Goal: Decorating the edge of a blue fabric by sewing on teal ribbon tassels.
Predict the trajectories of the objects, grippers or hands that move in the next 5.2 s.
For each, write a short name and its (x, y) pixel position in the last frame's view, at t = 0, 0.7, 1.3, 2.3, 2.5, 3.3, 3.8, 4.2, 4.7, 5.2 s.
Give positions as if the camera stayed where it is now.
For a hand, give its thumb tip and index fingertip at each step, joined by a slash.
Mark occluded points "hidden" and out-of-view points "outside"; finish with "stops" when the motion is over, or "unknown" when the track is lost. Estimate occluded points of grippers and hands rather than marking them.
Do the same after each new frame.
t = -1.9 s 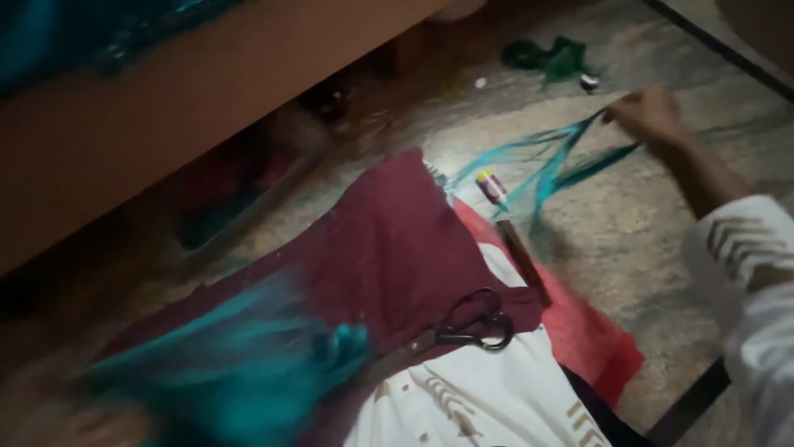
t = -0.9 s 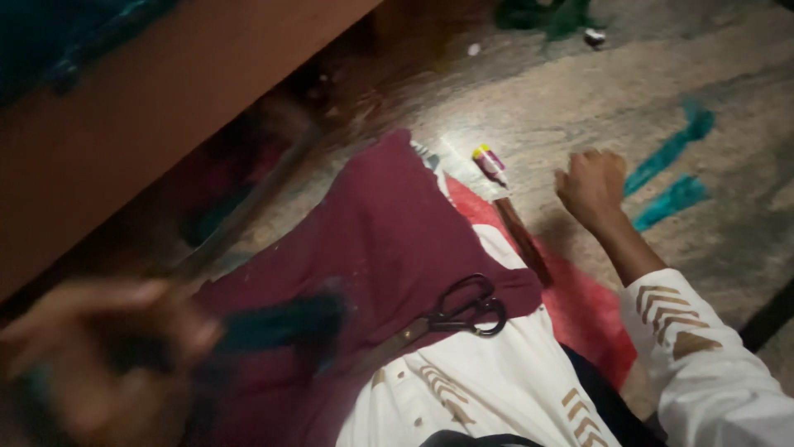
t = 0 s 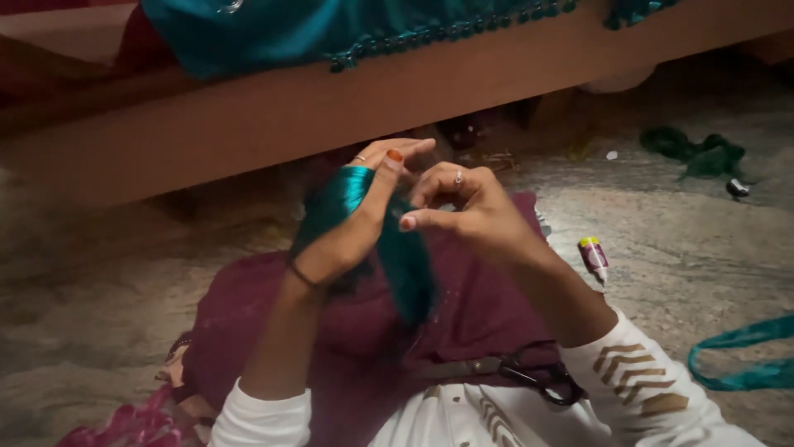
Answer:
thick teal thread bundle: (354, 199) (348, 194) (348, 194) (344, 197) (342, 194) (334, 199) (328, 201) (284, 211) (275, 224) (279, 213)
teal tassel thread strand: hidden hidden hidden hidden hidden (404, 215) (408, 220) (398, 292) (366, 239) (408, 265)
left hand: (393, 151)/(429, 146) (385, 150)/(412, 152) (386, 147)/(405, 145) (381, 152)/(412, 150) (376, 150)/(409, 151) (365, 154)/(396, 158) (356, 151)/(399, 173) (325, 158)/(367, 174) (296, 167)/(310, 161) (273, 150)/(301, 151)
right hand: (411, 223)/(417, 214) (412, 219)/(413, 208) (413, 211)/(404, 196) (414, 213)/(408, 206) (411, 220)/(402, 218) (414, 222)/(406, 221) (447, 245)/(431, 254) (514, 316)/(509, 305) (408, 258)/(399, 264) (478, 292)/(471, 282)

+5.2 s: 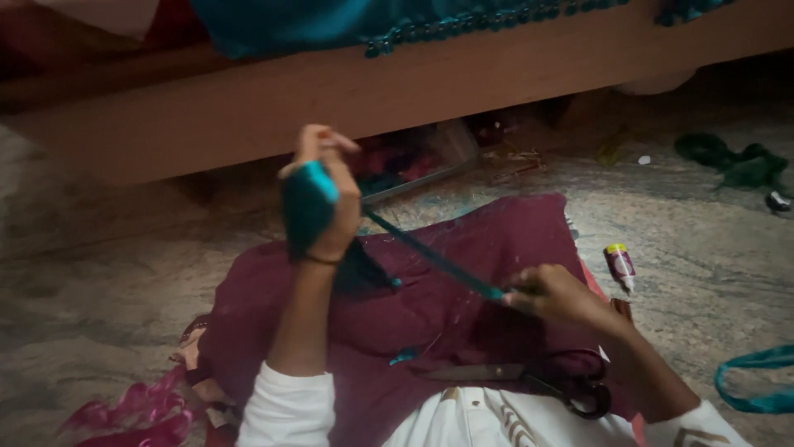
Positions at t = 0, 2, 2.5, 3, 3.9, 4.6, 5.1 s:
thick teal thread bundle: (310, 199) outside outside stops
teal tassel thread strand: (432, 256) hidden hidden hidden (338, 292) (343, 296) (334, 310)
left hand: (311, 135)/(335, 138) outside outside outside (247, 278)/(226, 276) (452, 231)/(449, 232) (462, 267)/(453, 262)

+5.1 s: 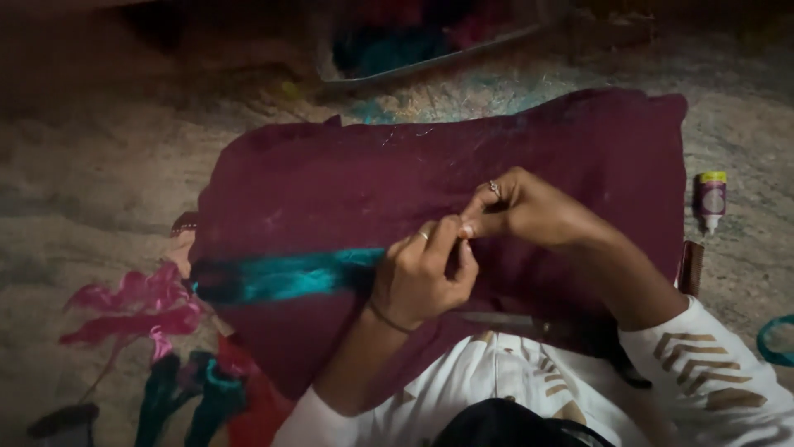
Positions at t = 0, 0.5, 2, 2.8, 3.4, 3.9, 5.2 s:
teal tassel thread strand: (298, 273) (259, 311) (310, 272) (318, 270) (326, 274) (325, 276) (316, 292)
sewing needle: hidden hidden (519, 177) (533, 180) (492, 167) hidden hidden
left hand: (466, 238)/(455, 229) (405, 196)/(399, 189) (473, 179)/(479, 174) (478, 178)/(484, 170) (463, 163)/(476, 166) (472, 170)/(479, 168) (473, 181)/(478, 181)
right hand: (466, 227)/(458, 227) (429, 142)/(425, 137) (519, 177)/(536, 176) (523, 180)/(535, 180) (505, 179)/(507, 178) (506, 180)/(491, 149) (499, 192)/(486, 176)

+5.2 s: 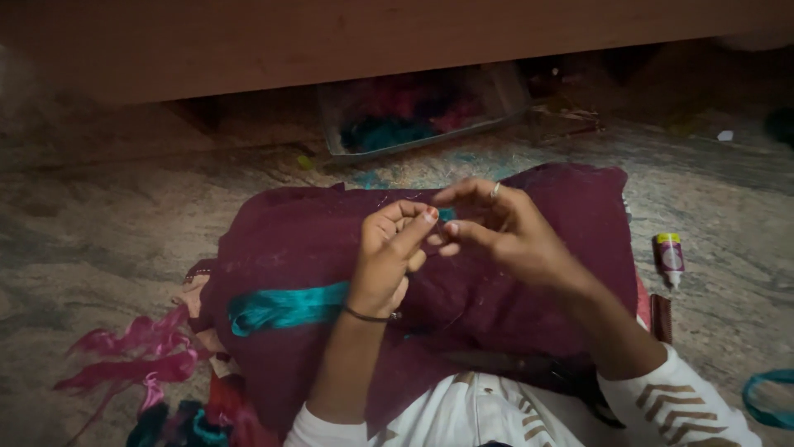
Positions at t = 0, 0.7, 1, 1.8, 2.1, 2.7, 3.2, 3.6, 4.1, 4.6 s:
teal tassel thread strand: (298, 307) (298, 296) (294, 301) (303, 308) (300, 309) (334, 279) (456, 193) (613, 101) (675, 102) (686, 227)
sewing needle: hidden hidden hidden (458, 209) (455, 221) (466, 189) (554, 139) (716, 37) outside outside
left hand: (430, 213)/(436, 214) (455, 221)/(444, 207) (470, 225)/(445, 210) (434, 201)/(431, 203) (444, 213)/(445, 210) (420, 224)/(429, 230) (354, 260)/(364, 262) (490, 206)/(499, 208) (545, 208)/(550, 202) (780, 134)/outside
right hand: (451, 221)/(441, 209) (451, 209)/(444, 215) (459, 200)/(449, 207) (473, 217)/(464, 223) (468, 229)/(462, 224) (479, 197)/(479, 207) (572, 145)/(569, 159) (754, 80)/(772, 65) outside outside

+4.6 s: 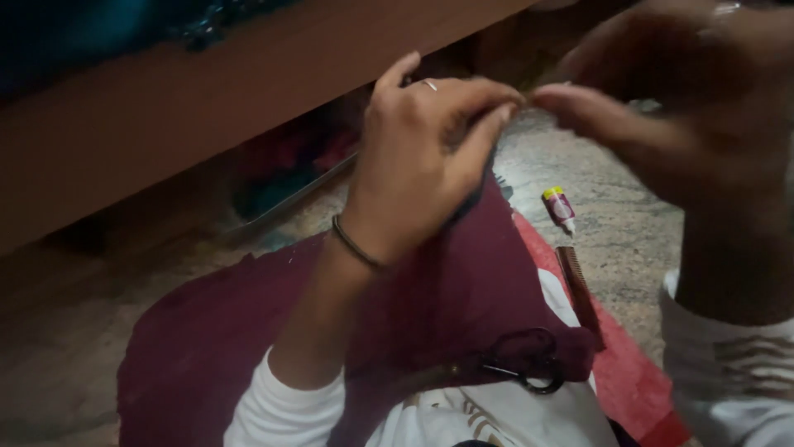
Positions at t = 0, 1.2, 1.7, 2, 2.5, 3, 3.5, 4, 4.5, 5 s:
teal tassel thread strand: (474, 199) (430, 228) (443, 234) (443, 230) (434, 232) stops
sewing needle: (526, 99) (385, 276) (392, 273) (391, 269) (390, 269) (378, 270) (369, 274) (375, 279) stops
brown comb: (579, 296) (456, 243) (510, 165) (500, 183) (461, 210) (467, 194) (457, 206) (435, 218) (443, 218) (464, 193)
left hand: (495, 107)/(509, 91) (385, 289)/(396, 281) (389, 290)/(396, 276) (389, 285)/(392, 270) (387, 284)/(390, 269) (378, 283)/(379, 269) (367, 285)/(367, 273) (373, 288)/(373, 277) stops
right hand: (545, 97)/(567, 87) (489, 231)/(483, 222) (516, 189)/(516, 186) (511, 223)/(498, 207) (484, 233)/(479, 222) (493, 210)/(487, 201) (503, 209)/(498, 191) (470, 214)/(464, 205) (466, 242)/(460, 233) (474, 211)/(469, 200)

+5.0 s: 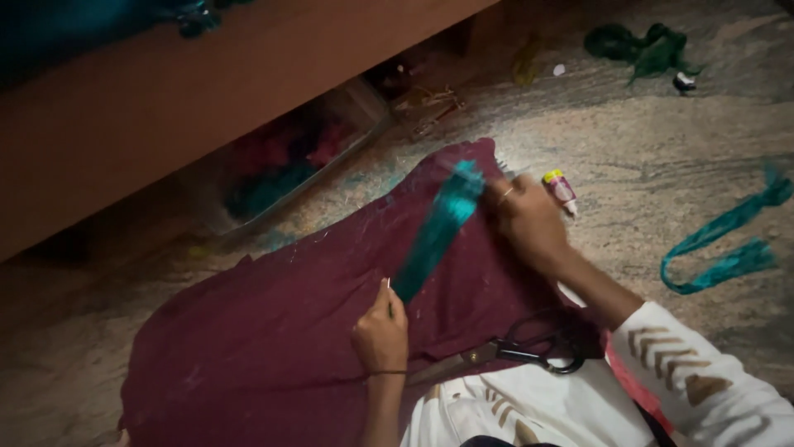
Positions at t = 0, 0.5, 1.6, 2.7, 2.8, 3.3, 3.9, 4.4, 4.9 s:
teal tassel thread strand: (443, 226) (436, 230) (436, 224) (439, 236) (444, 235) (443, 245) (412, 250) (302, 181) (265, 168)
sewing needle: (387, 283) hidden hidden hidden (391, 304) (378, 281) (363, 219) (249, 122) (225, 92)
brown comb: (484, 184) (487, 176) (491, 153) (495, 198) (531, 148) hidden hidden hidden hidden
left hand: (391, 292)/(386, 280) (386, 296)/(379, 284) (387, 296)/(380, 285) (392, 302)/(385, 291) (392, 301)/(387, 290) (382, 294)/(385, 282) (355, 233)/(363, 221) (174, 74)/(183, 79) (180, 77)/(200, 96)
right hand: (493, 202)/(488, 190) (499, 200)/(486, 184) (503, 191)/(499, 183) (515, 214)/(505, 203) (536, 189)/(533, 181) (491, 376)/(455, 352) (379, 203)/(368, 183) (268, 125)/(262, 126) (236, 100)/(228, 96)

